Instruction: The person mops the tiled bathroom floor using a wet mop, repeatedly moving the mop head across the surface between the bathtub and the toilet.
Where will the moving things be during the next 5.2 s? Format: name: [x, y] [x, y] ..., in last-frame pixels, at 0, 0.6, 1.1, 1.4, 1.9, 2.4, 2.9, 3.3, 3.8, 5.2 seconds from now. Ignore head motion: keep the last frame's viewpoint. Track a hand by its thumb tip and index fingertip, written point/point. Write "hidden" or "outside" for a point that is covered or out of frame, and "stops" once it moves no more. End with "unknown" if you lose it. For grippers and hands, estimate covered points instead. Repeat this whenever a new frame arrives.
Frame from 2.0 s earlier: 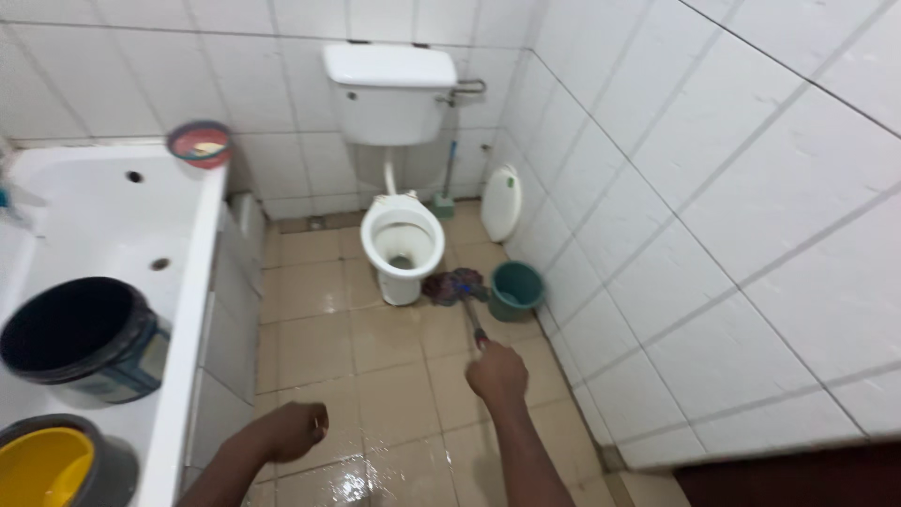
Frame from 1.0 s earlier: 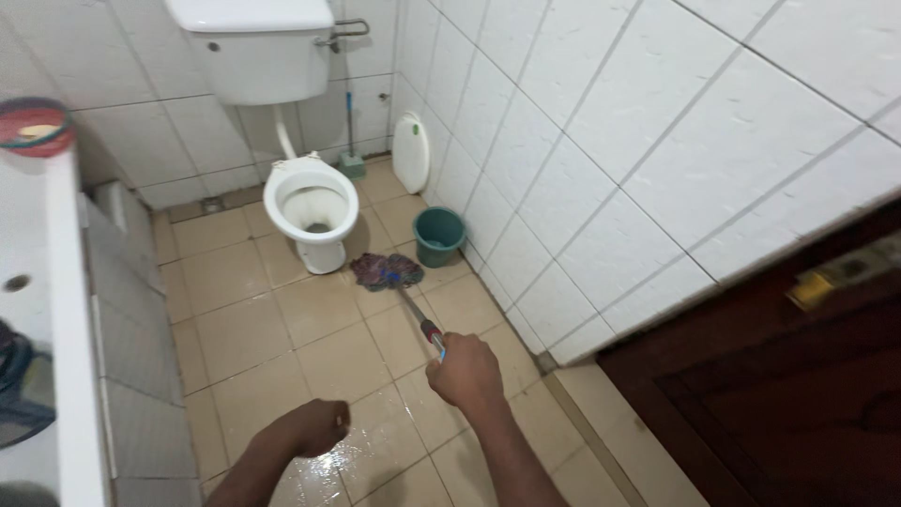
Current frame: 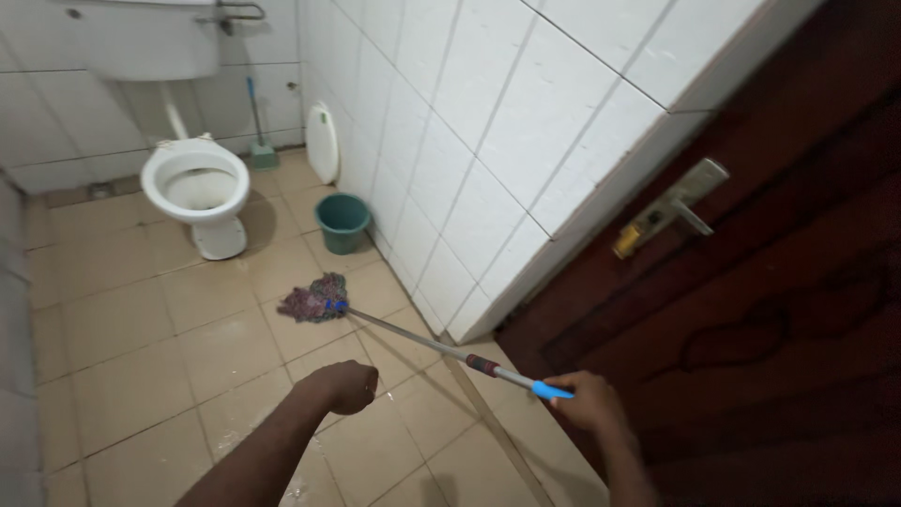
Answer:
string mop with blue grip: [415, 338] [418, 315] [359, 259] [336, 232] [346, 246] [372, 302] [324, 307] [337, 353] [267, 314] [62, 211]
small green bucket: [342, 223] [342, 223] [335, 182] [316, 161] stops
left hand: [364, 395]/[367, 392] [337, 401]/[338, 397] [211, 388]/[212, 387] [130, 393]/[132, 394] [177, 380]/[179, 380] [321, 373]/[322, 370] [247, 442]/[242, 450] [320, 407]/[321, 402] [205, 422]/[209, 415] [45, 346]/[50, 347]
right hand: [553, 400]/[549, 378] [514, 369]/[514, 342] [401, 335]/[407, 325] [363, 300]/[373, 300] [380, 316]/[382, 309] [491, 350]/[473, 336] [394, 389]/[390, 377] [484, 383]/[453, 361] [410, 318]/[387, 308] [179, 202]/[195, 192]

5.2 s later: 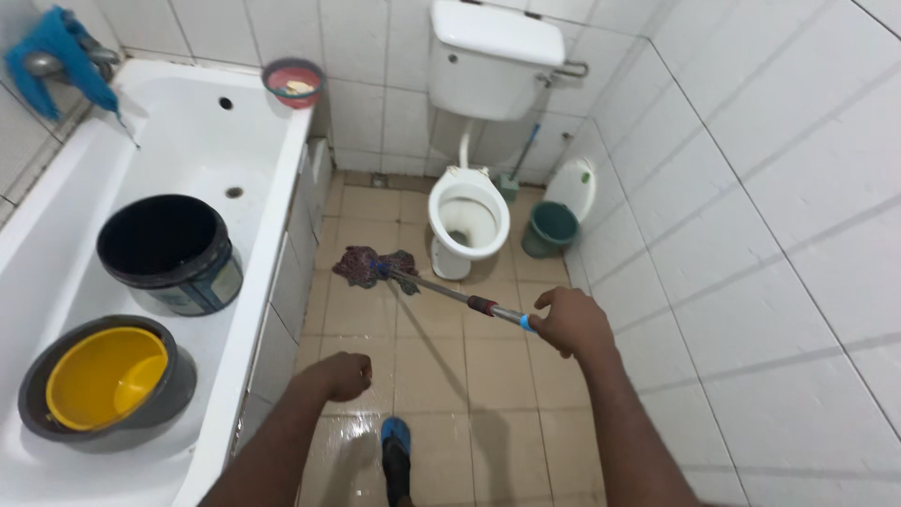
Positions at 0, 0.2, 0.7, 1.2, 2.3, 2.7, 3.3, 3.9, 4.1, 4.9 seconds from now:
string mop with blue grip: [435, 287] [412, 241] [412, 182] [387, 235] [359, 160] [375, 156] [392, 224] [463, 318] [441, 290] [420, 316]
left hand: [364, 384]/[363, 381] [348, 352]/[347, 350] [299, 301]/[299, 302] [287, 292]/[286, 294] [257, 301]/[258, 302] [231, 340]/[230, 342] [241, 305]/[242, 308] [337, 313]/[341, 309] [276, 340]/[275, 339] [344, 389]/[339, 385]
right hand: [536, 324]/[543, 308] [487, 267]/[495, 263] [456, 223]/[463, 221] [446, 312]/[449, 296] [410, 175]/[418, 178] [402, 195]/[404, 192] [450, 308]/[450, 283] [618, 380]/[621, 366] [575, 305]/[590, 301] [499, 421]/[497, 399]

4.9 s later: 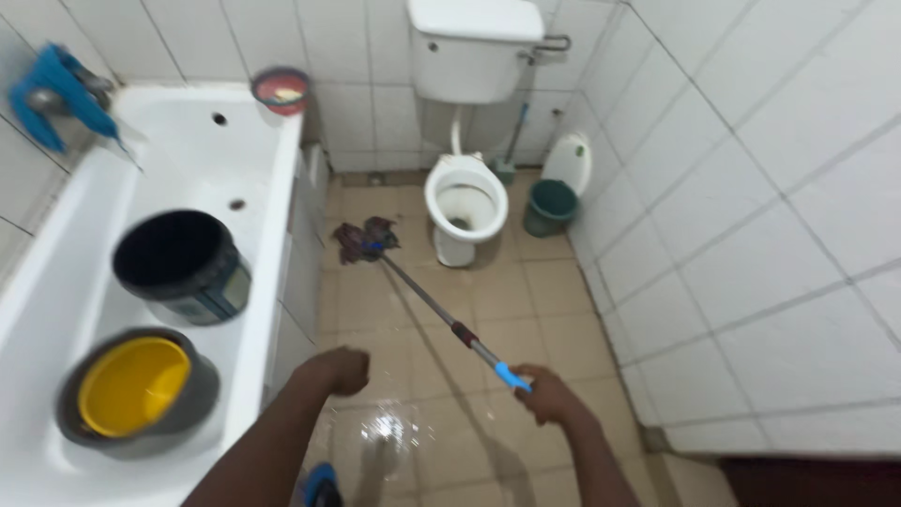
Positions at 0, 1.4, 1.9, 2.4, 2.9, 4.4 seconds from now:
string mop with blue grip: [429, 301] [439, 350] [472, 389] [577, 319] [619, 271] [503, 282]
left hand: [365, 376]/[359, 373] outside [448, 413]/[451, 398] [539, 350]/[545, 307] [634, 281]/[624, 276] [545, 293]/[530, 284]
right hand: [515, 393]/[511, 373] [514, 384]/[503, 394] [652, 342]/[634, 347] [686, 290]/[674, 289] [783, 224]/[770, 248] [634, 239]/[620, 256]

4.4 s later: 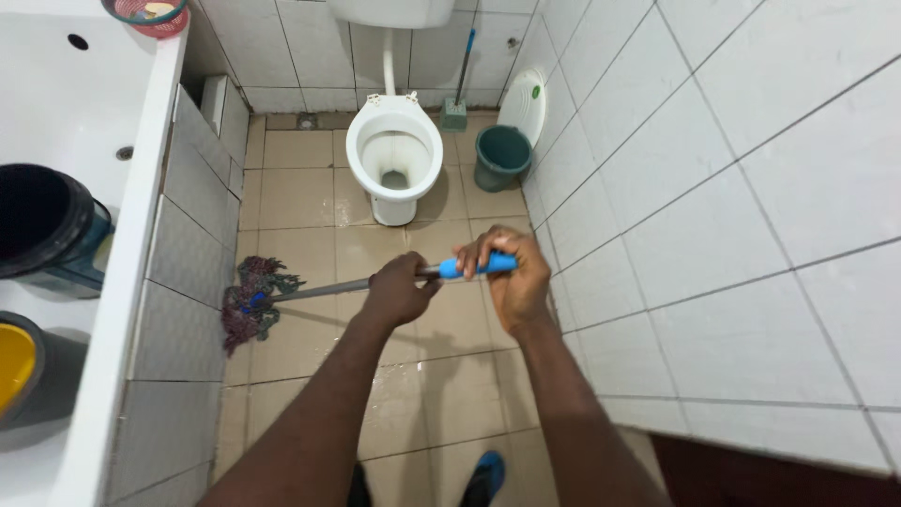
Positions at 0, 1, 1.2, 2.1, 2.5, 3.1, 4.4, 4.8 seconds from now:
string mop with blue grip: [356, 286] [751, 356] [724, 351] [365, 303] [395, 338] [580, 361] [205, 299] [285, 269]
left hand: [433, 289]/[418, 276] [796, 343]/[779, 341] [785, 332]/[763, 332] [421, 312]/[417, 307] [466, 334]/[469, 322] [660, 364]/[652, 359] [327, 297]/[323, 280] [396, 281]/[402, 266]
right hand: [508, 238]/[491, 260] outside outside [504, 323]/[466, 322] [581, 366]/[556, 380] [854, 366]/[814, 352] [320, 293]/[304, 288] [413, 289]/[407, 261]

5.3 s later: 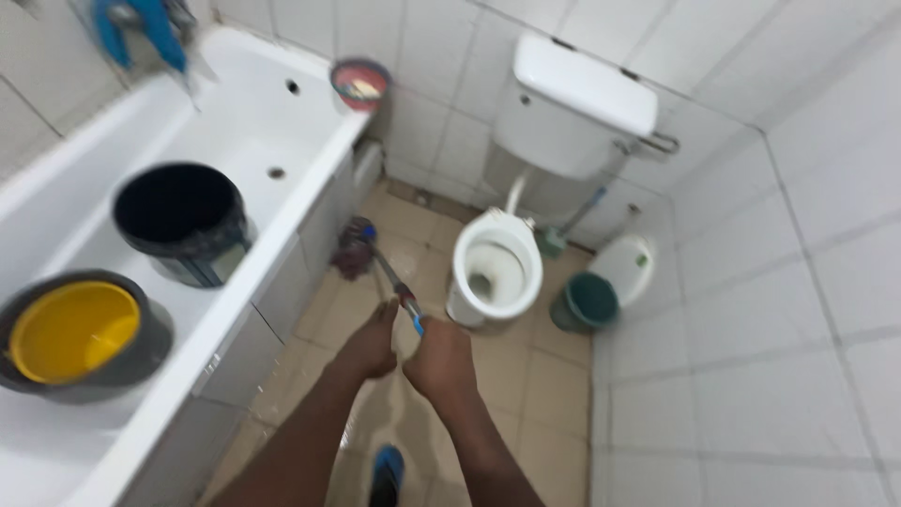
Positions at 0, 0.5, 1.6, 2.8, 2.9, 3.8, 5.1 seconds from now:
string mop with blue grip: [387, 269] [431, 218] [378, 249] [376, 352] [381, 383] [410, 447] outside
left hand: [386, 354]/[390, 298] [315, 305]/[299, 257] [155, 285]/[165, 258] [199, 424]/[206, 408] [225, 445]/[233, 426] outside outside
right hand: [423, 355]/[423, 336] [458, 312]/[461, 288] [410, 363]/[412, 336] outside/[398, 456] outside/[416, 486] outside outside

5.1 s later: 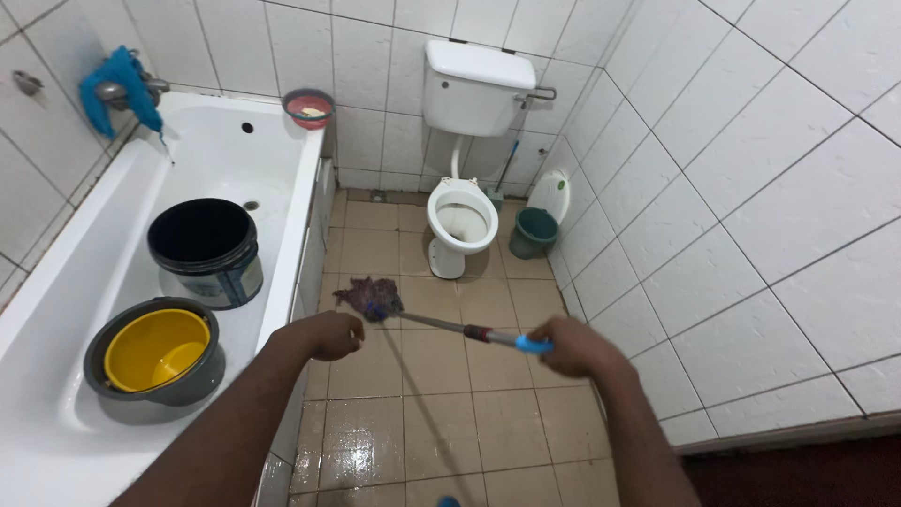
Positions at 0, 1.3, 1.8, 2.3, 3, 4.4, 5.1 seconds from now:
string mop with blue grip: [436, 324] [395, 210] [411, 235] [414, 289] [443, 306] [490, 288] [495, 215]
left hand: [355, 345]/[357, 339] [297, 268]/[295, 274] [323, 276]/[321, 276] [390, 303]/[389, 304] [320, 348]/[317, 348] [467, 324]/[463, 323] [440, 270]/[435, 271]
right hand: [546, 363]/[531, 345] [433, 262]/[430, 250] [469, 302]/[466, 283] [501, 334]/[491, 320] [486, 393]/[482, 374] [563, 352]/[552, 343] [574, 234]/[571, 221]

